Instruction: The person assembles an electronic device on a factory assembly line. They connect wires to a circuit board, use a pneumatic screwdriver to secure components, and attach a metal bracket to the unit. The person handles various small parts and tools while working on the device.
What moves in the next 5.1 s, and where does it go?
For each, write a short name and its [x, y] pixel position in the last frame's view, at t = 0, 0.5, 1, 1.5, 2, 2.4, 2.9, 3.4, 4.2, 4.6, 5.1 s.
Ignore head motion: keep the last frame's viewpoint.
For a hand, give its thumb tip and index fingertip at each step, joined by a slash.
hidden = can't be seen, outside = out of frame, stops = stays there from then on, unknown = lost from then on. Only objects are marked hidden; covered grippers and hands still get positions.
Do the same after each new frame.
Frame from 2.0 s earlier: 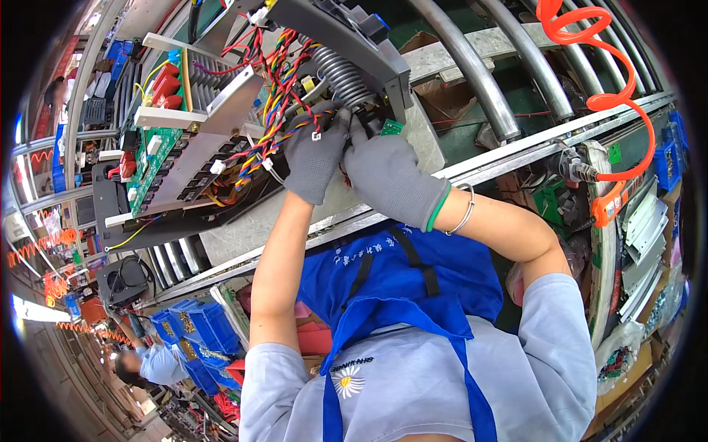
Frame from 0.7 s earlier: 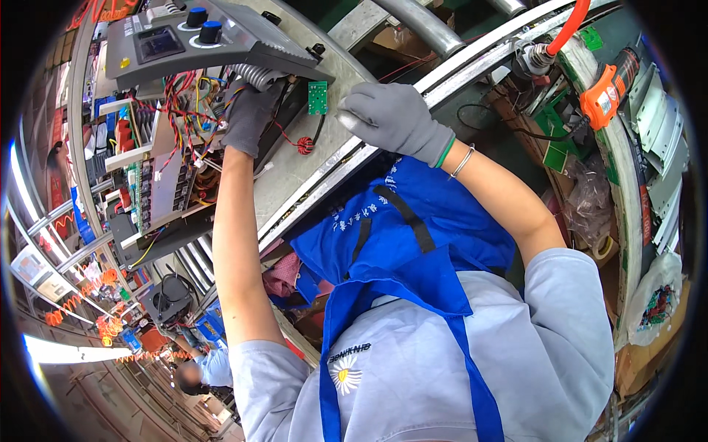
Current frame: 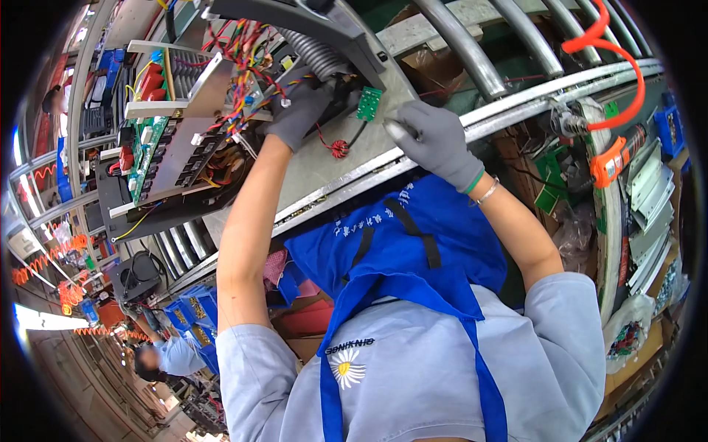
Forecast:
small green circuit board: [368, 104] [361, 105] [359, 112] [359, 112] [359, 112] [359, 112] [359, 112] [359, 112] [359, 112] [359, 112] [388, 98]
yellow ground wire: hidden hidden hidden [281, 112] [302, 141] [281, 155] [290, 143] [275, 155] [298, 143] [307, 136] [325, 131]
twisted multicolored wire bundle: [238, 105] [256, 120] [251, 123] [270, 140] [258, 108] stops
left hand: [341, 81]/[320, 81] [322, 111]/[325, 102] [293, 137]/[294, 120] [272, 144]/[311, 119] [332, 207]/[332, 193] [232, 277]/[223, 275] [226, 309]/[226, 306] [205, 308]/[202, 304] [311, 201]/[302, 191] [329, 186]/[325, 169] [371, 154]/[378, 144]
right hand: [393, 126]/[395, 119] [371, 128]/[358, 114] [310, 92]/[327, 80] [296, 129]/[297, 139] [337, 162]/[338, 159] [305, 195]/[306, 189] [312, 188]/[320, 176] [290, 199]/[295, 200] [308, 188]/[306, 181] [333, 171]/[333, 158] [374, 98]/[396, 102]

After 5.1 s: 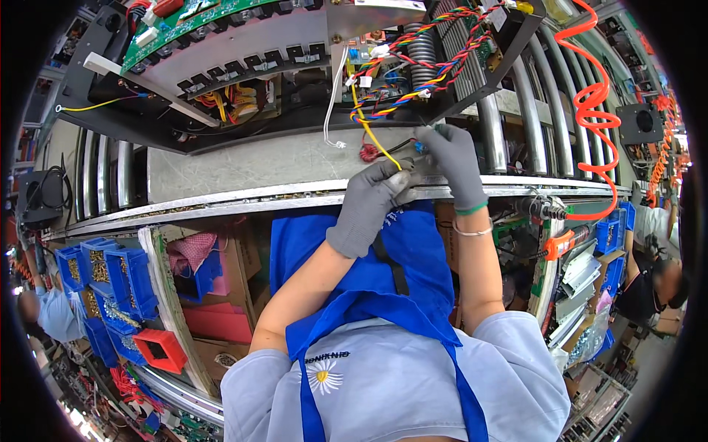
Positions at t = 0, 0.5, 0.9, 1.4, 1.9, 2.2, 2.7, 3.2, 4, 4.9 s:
small green circuit board: [431, 133] [413, 120] [394, 123] [388, 123] [386, 125] [393, 124] [381, 108] [370, 95] [386, 96] [388, 92]
yellow ground wire: [367, 129] [363, 106] [346, 116] [337, 126] [344, 122] [354, 118] [364, 107] [345, 93] [360, 94] [361, 90]
pneumatic screwdriver: [540, 208] [540, 208] [540, 208] [540, 208] [540, 208] [540, 208] [540, 208] [540, 208] [530, 219] [444, 234]
left hand: [403, 171]/[408, 166] [400, 94]/[399, 86] [373, 110]/[371, 100] [375, 139]/[377, 136] [384, 149]/[379, 141] [407, 149]/[406, 104] [393, 136]/[402, 113] [382, 111]/[387, 85] [390, 111]/[391, 86] [392, 103]/[394, 82]
right hand: [423, 127]/[428, 138] [397, 121]/[401, 125] [396, 115]/[400, 130] [388, 123]/[393, 133] [388, 124]/[398, 135] [393, 124]/[400, 136] [395, 122]/[396, 112] [450, 172]/[436, 154] [542, 211]/[534, 203] [455, 224]/[420, 222]

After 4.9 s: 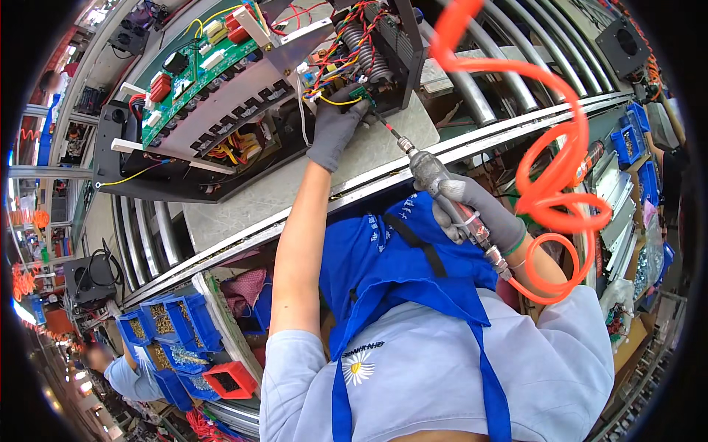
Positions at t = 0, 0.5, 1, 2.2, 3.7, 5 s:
pneumatic screwdriver: [446, 192] [448, 187] [447, 188] [432, 195] [540, 218] hidden
left hand: [368, 103]/[362, 85] [367, 103]/[364, 84] [366, 104]/[362, 86] [368, 110]/[367, 92] [367, 112]/[368, 93] [256, 209]/[247, 193]
right hand: [449, 179]/[424, 191] [451, 177]/[423, 189] [452, 175]/[421, 189] [425, 200]/[415, 173] [555, 195]/[530, 192] [487, 103]/[460, 92]

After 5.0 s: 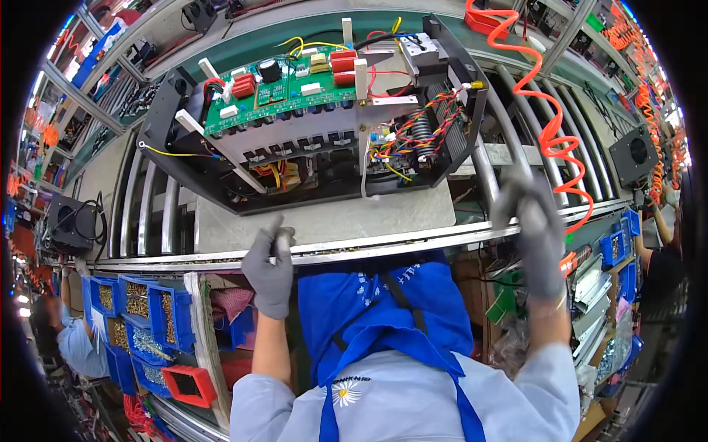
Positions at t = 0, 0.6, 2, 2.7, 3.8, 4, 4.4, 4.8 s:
flat metal bracket plate: hidden hidden hidden [628, 279] [395, 83] [393, 69] [383, 79] [386, 80]
black cable: hidden [356, 11] [375, 31] hidden [333, 18] [321, 29] stops
left hand: [284, 234]/[280, 216] [296, 302]/[284, 289] [362, 283]/[365, 269] [392, 273]/[394, 256] [407, 115]/[418, 125] [400, 95]/[412, 112] stops
right hand: [514, 209]/[495, 193] outside [599, 294]/[599, 305] [642, 260]/[639, 267] [392, 9]/[391, 1] [388, 16]/[387, 14] [380, 28]/[377, 25] [388, 40]/[389, 43]

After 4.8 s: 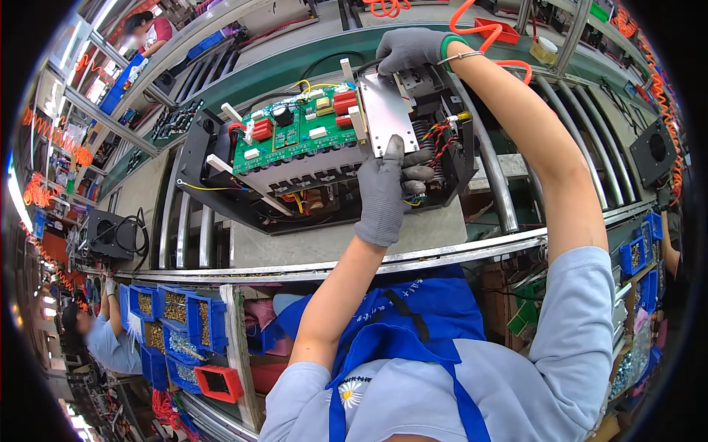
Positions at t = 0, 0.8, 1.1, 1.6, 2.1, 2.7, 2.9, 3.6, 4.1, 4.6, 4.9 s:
pneumatic screwdriver: hidden hidden hidden [544, 252] [587, 230] [486, 224] [486, 207] [537, 265] [565, 271] [586, 114] [548, 66]
left hand: [393, 135]/[408, 144] [388, 157]/[403, 152] [383, 183]/[398, 172] [415, 263]/[424, 247] [227, 312]/[219, 304] [225, 374]/[223, 372] [216, 377]/[216, 373] [321, 268]/[336, 256] [366, 224]/[396, 226] [393, 159]/[397, 168] [418, 143]/[418, 160]
right hand: [387, 72]/[389, 73] [370, 39]/[371, 19] [486, 210]/[492, 184] [529, 254]/[549, 239] [584, 235]/[588, 211] [452, 222]/[457, 188] [448, 215]/[453, 177] [509, 294]/[541, 211] [541, 300]/[591, 223] [566, 95]/[560, 34] [498, 51]/[460, 20]

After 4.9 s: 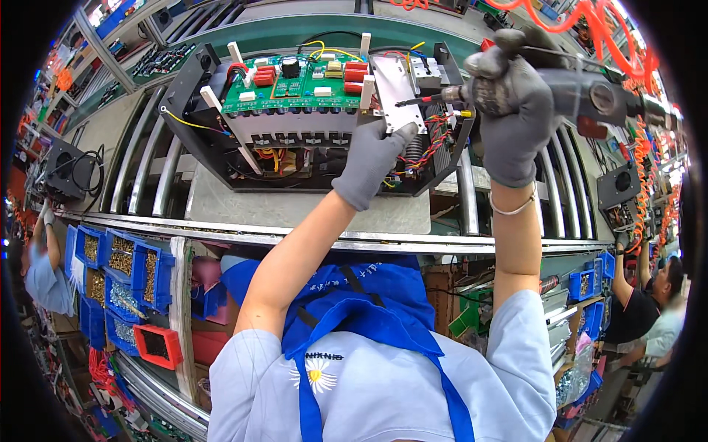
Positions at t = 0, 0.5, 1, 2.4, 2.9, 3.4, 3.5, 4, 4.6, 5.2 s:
pneumatic screwdriver: [559, 95] [482, 51] [441, 31] [359, 259] [344, 215] [364, 214] stops
flat metal bracket plate: hidden hidden hidden hidden hidden hidden hidden [591, 332] outside outside
left hand: [413, 128]/[406, 145] [397, 123]/[396, 142] [397, 126]/[396, 148] [309, 292]/[314, 277] [306, 272]/[312, 262] [379, 252]/[381, 254] [384, 257]/[386, 259] [375, 253]/[382, 257] [178, 42]/[188, 31] [209, 24]/[212, 21]
right hand: [524, 69]/[501, 36] [441, 38]/[446, 8] [421, 5]/outside [366, 263]/[365, 233] [358, 225]/[350, 198] [526, 265]/[546, 255] [550, 292]/[571, 292] [590, 326]/[591, 331] outside outside

